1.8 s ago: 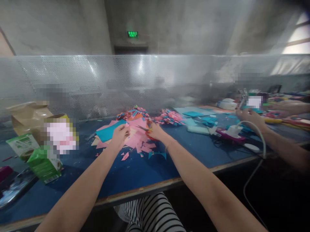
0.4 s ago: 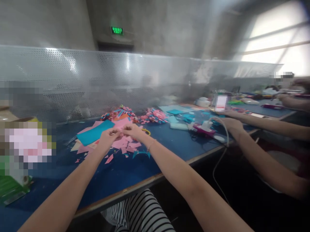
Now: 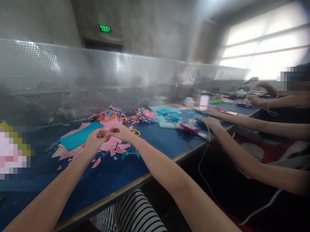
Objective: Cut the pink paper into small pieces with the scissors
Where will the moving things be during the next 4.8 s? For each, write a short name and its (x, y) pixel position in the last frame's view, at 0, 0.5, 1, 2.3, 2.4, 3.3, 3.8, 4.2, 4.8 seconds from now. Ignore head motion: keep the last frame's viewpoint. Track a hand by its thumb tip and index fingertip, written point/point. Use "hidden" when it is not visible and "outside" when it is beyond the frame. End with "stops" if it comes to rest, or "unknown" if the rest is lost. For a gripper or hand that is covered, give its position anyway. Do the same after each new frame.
left hand: (112, 136)/(108, 132) (104, 132)/(107, 134) (107, 134)/(106, 133) (106, 132)/(105, 132) stops

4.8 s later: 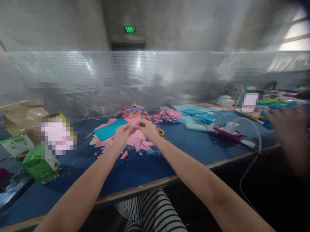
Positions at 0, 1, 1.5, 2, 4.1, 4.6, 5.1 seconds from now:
cream paper sheet: (94, 140) (94, 140) (94, 140) (94, 140) (94, 141) (114, 128) (113, 126)
left hand: (135, 126)/(135, 125) (135, 127)/(131, 123) (135, 127)/(133, 127) (120, 124)/(118, 126) (113, 134)/(117, 133) (105, 128)/(109, 126) (106, 127)/(109, 127)

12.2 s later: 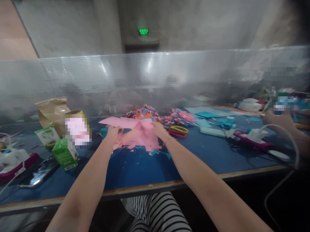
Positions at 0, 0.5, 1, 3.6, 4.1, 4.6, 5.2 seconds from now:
pink paper sheet: (119, 122) (130, 118) (142, 114) (136, 103) (130, 116) (126, 124) (128, 124)
pink paper sheet: (144, 133) (148, 127) (147, 130) hidden (139, 135) (137, 139) hidden
right hand: (153, 129)/(151, 124) (158, 123)/(152, 119) (158, 122)/(155, 114) unknown

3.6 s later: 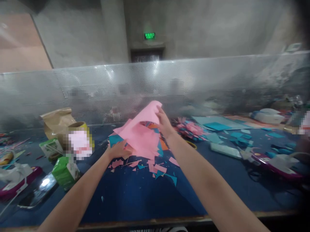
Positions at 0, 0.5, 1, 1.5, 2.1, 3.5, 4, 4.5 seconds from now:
pink paper sheet: (140, 117) (134, 131) (130, 140) (132, 141) (132, 138) stops
left hand: (131, 152)/(128, 140) (128, 151)/(129, 143) (122, 148)/(124, 149) (127, 154)/(127, 154) (131, 152)/(131, 154) (148, 133)/(155, 132) (148, 133)/(152, 128) unknown

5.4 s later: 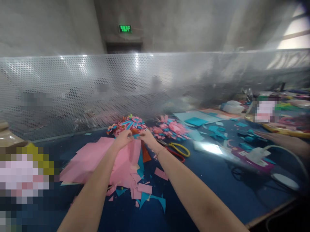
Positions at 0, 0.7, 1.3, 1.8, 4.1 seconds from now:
blue paper sheet: hidden (137, 138) (135, 140) (135, 137) (116, 145)
left hand: (131, 139)/(132, 137) (128, 141)/(132, 142) (127, 143)/(127, 141) (128, 140)/(127, 139) (95, 159)/(94, 150)
right hand: (137, 137)/(138, 137) (138, 141)/(139, 142) (139, 144)/(136, 146) (134, 137)/(135, 140) (163, 138)/(145, 142)

